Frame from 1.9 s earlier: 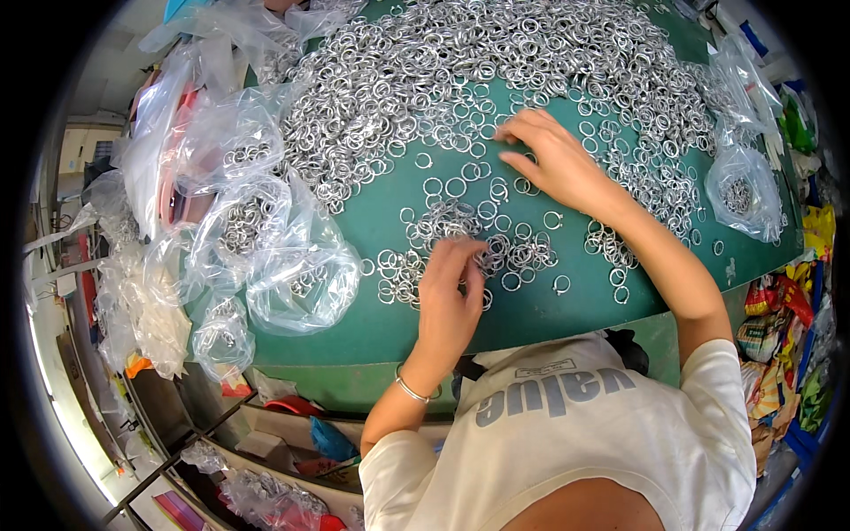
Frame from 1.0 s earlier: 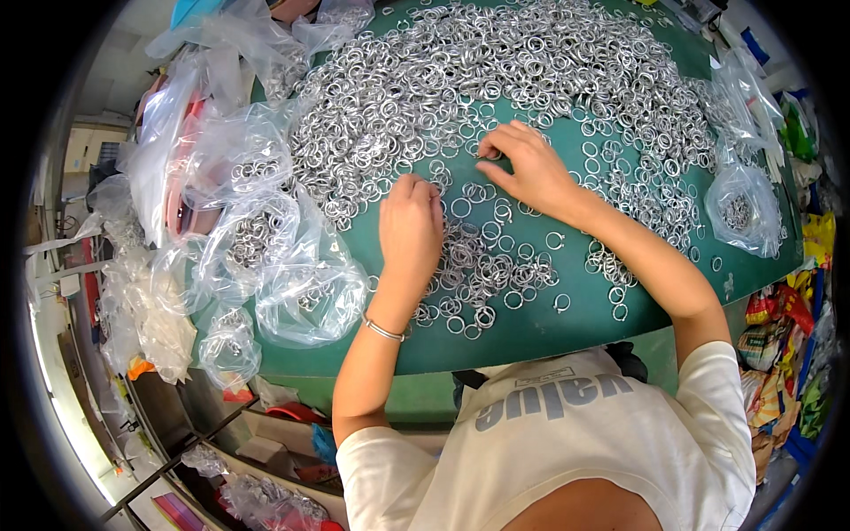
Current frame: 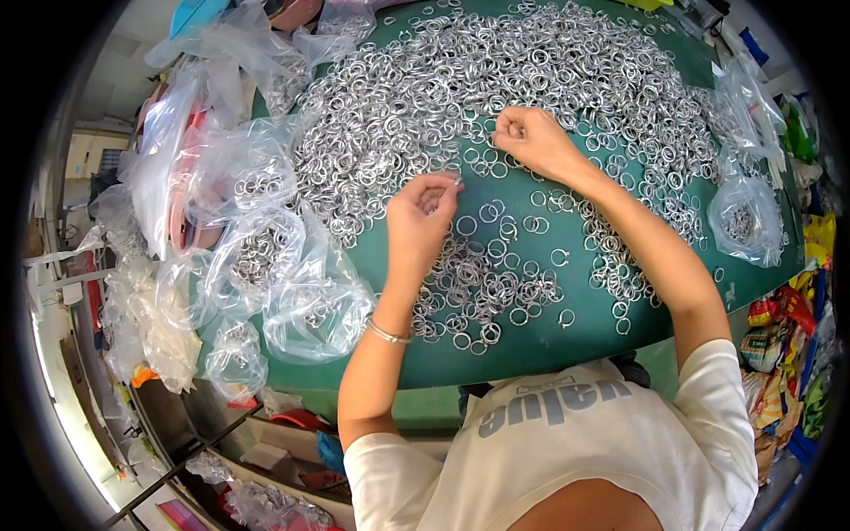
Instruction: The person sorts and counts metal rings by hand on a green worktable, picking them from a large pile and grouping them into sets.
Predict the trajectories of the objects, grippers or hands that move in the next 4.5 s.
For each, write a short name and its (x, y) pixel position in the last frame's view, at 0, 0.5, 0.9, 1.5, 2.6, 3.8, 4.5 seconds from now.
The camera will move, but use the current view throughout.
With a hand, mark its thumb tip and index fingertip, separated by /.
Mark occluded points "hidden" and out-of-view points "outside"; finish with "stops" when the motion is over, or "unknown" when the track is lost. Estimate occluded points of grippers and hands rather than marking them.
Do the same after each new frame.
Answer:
handful of metal rings: hidden hidden hidden (428, 193) (421, 221) (446, 244) (414, 325)
left hand: (451, 187)/(453, 181) (445, 210)/(435, 191) (447, 170)/(444, 154) (416, 180)/(435, 188) (417, 198)/(420, 204) (423, 217)/(445, 208) (397, 292)/(409, 276)
right hand: (485, 142)/(502, 140) (489, 130)/(491, 137) (460, 152)/(459, 141) (468, 149)/(473, 144) (444, 153)/(452, 152) (436, 243)/(434, 235) (531, 263)/(505, 238)

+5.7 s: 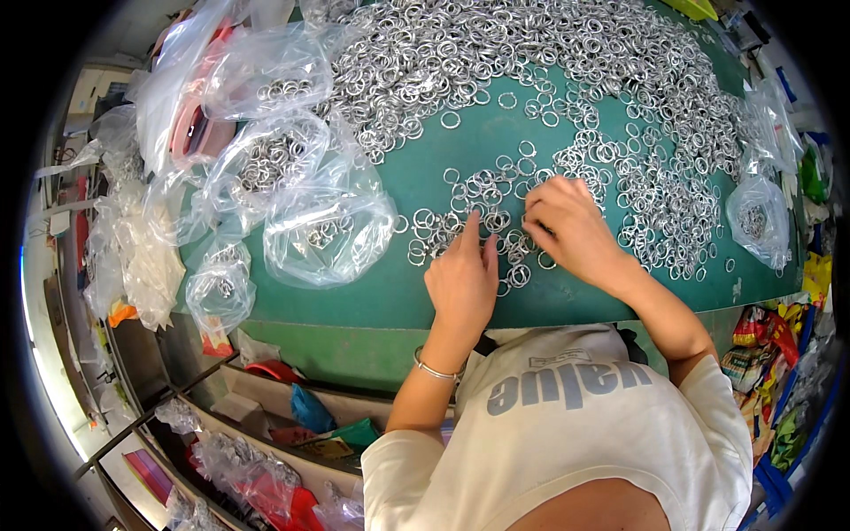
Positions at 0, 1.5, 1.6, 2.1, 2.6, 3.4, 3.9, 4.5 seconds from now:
handful of metal rings: hidden hidden hidden (481, 267) (460, 250) hidden hidden hidden
left hand: (490, 242)/(479, 220) (501, 241)/(497, 232) (512, 249)/(506, 239) (495, 245)/(493, 239) (480, 225)/(477, 217) (561, 250)/(564, 218) (527, 228)/(518, 204) (557, 211)/(554, 209)
right hand: (532, 228)/(536, 221) (543, 209)/(553, 204) (537, 208)/(547, 202) (550, 195)/(560, 188) (633, 186)/(638, 187) (629, 223)/(622, 214) (580, 215)/(590, 186) (619, 203)/(616, 185)

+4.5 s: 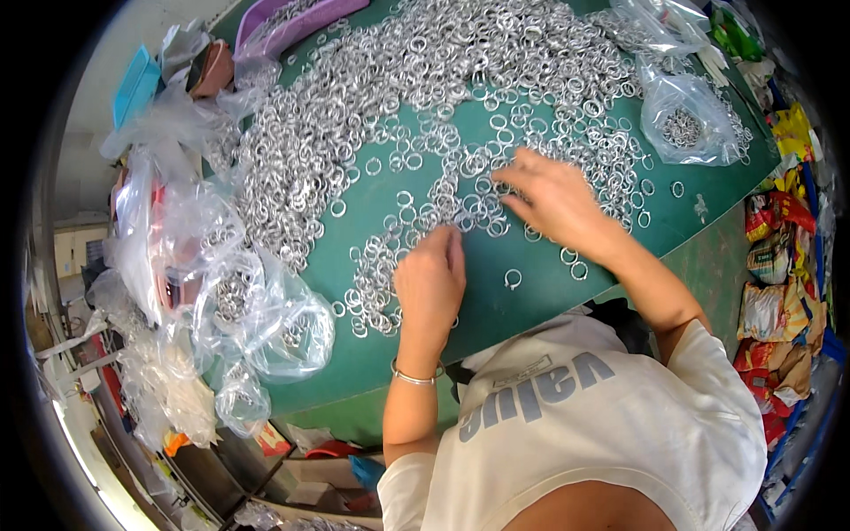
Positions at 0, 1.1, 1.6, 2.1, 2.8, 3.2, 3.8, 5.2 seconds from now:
left hand: (454, 242)/(453, 240) (495, 221)/(481, 190) (471, 206)/(468, 190) (550, 226)/(552, 205) (586, 234)/(586, 216) (561, 225)/(563, 203) (600, 211)/(596, 207) (596, 211)/(595, 209)
right hand: (513, 201)/(502, 185) (613, 160)/(605, 178) (533, 237)/(534, 206) (618, 189)/(627, 187) (620, 197)/(627, 192) (631, 188)/(627, 190) (622, 200)/(622, 199) (626, 205)/(629, 209)

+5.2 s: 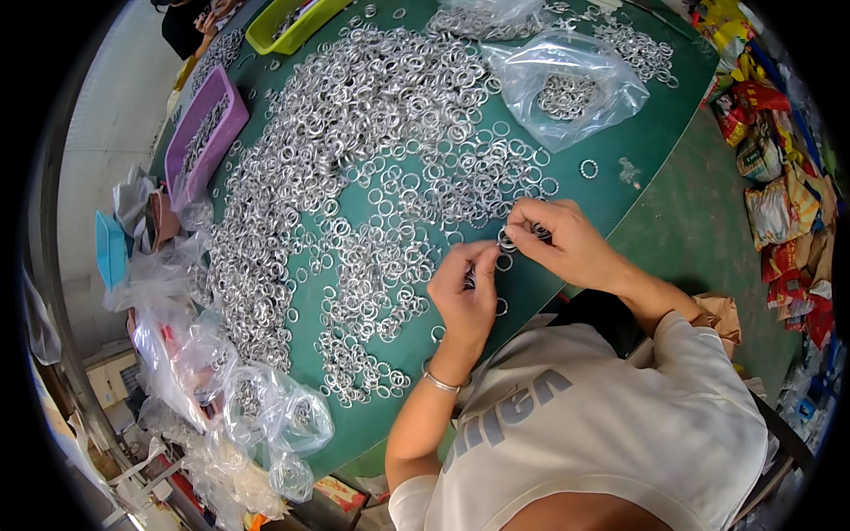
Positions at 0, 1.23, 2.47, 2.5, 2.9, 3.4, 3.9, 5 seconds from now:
left hand: (488, 247)/(488, 245) (466, 242)/(458, 227) (434, 289)/(427, 271) (431, 281)/(423, 263) (415, 220)/(410, 214) (413, 282)/(410, 274) (420, 296)/(417, 289) (410, 230)/(401, 220)
right hand: (514, 230)/(523, 230) (499, 255)/(494, 230) (469, 244)/(458, 232) (474, 248)/(462, 237) (445, 186)/(443, 168) (444, 189)/(449, 171) (468, 189)/(469, 183) (481, 170)/(477, 161)

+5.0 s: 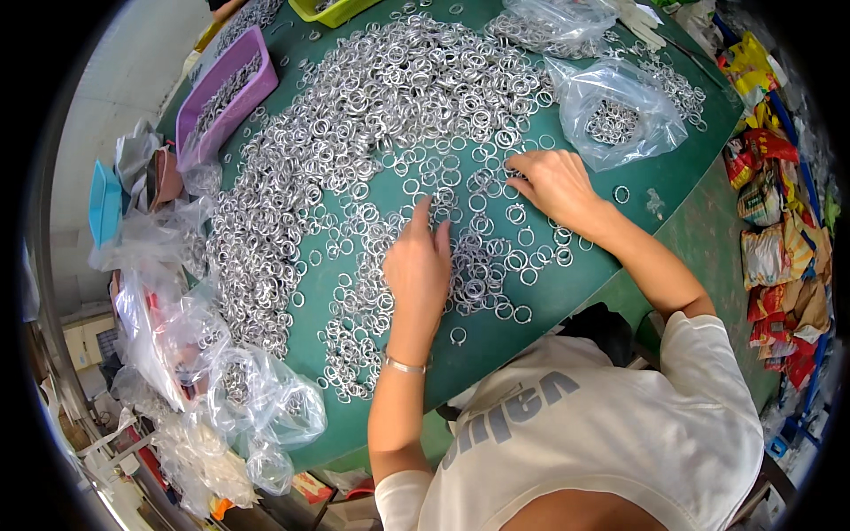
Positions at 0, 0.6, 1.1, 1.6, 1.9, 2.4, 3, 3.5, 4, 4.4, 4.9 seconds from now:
handful of metal rings: hidden hidden hidden (484, 258) (489, 292) (519, 316) (522, 260) hidden hidden hidden hidden
silver metal ring: hidden hidden hidden hidden hidden hidden (558, 216) (549, 227) (550, 229) (544, 236) (538, 238)
silver metal ring: hidden hidden hidden hidden hidden hidden (551, 225) (545, 234) (546, 235) (539, 239) (533, 244)
left hand: (442, 227)/(433, 215) (465, 262)/(459, 244) (483, 165)/(474, 158) (477, 227)/(491, 240) (495, 247)/(496, 277) (530, 273)/(545, 273) (546, 241)/(542, 227) (536, 240)/(538, 233) (546, 238)/(542, 237) (535, 237)/(535, 244) (526, 232)/(538, 250)
right hand: (520, 178)/(517, 169) (521, 210)/(520, 200) (531, 149)/(530, 156) (575, 166)/(566, 172) (593, 190)/(597, 186) (550, 212)/(554, 201) (566, 209)/(562, 225) (555, 225)/(559, 225) (556, 225)/(560, 227) (549, 241)/(558, 234) (544, 244)/(555, 233)

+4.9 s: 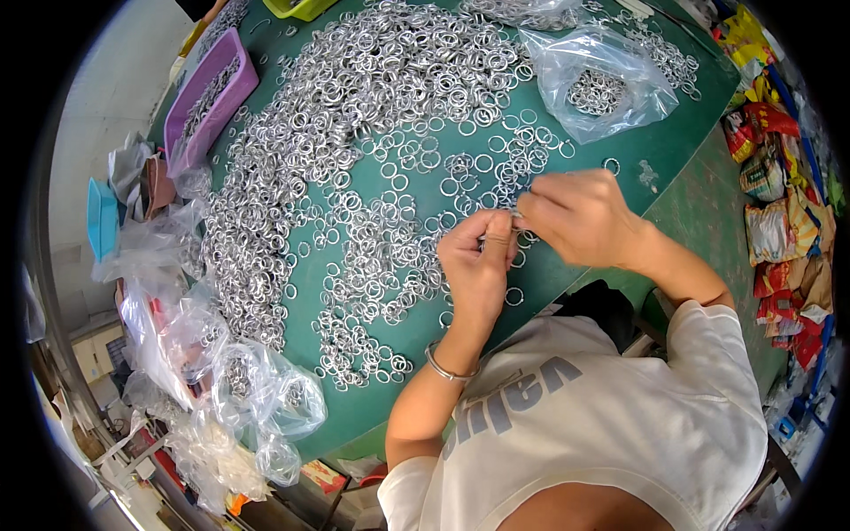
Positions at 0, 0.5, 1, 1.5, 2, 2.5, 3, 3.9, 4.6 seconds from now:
handful of metal rings: hidden hidden (458, 261) (473, 257) (483, 254) hidden hidden (459, 308) (418, 341)
small bunch of metal rings: hidden hidden (555, 215) (569, 198) hidden hidden hidden hidden hidden
silver metal ring: (518, 216) (522, 201) (507, 200) (525, 193) (680, 43) hidden hidden hidden hidden
silver metal ring: (513, 223) (498, 227) (470, 215) (486, 204) hidden hidden hidden hidden hidden
left hand: (504, 211)/(520, 229) (478, 210)/(503, 232) (450, 200)/(473, 215) (468, 198)/(491, 208) (484, 206)/(506, 207) (495, 239)/(517, 240) (527, 272)/(555, 276) (485, 289)/(490, 283) (406, 310)/(418, 300)
right hand: (524, 223)/(535, 210) (521, 204)/(531, 198) (519, 198)/(507, 208) (530, 201)/(527, 202) (680, 46)/(671, 57) (599, 163)/(587, 166) (520, 337)/(514, 327) (511, 233)/(503, 221) (506, 223)/(494, 207)

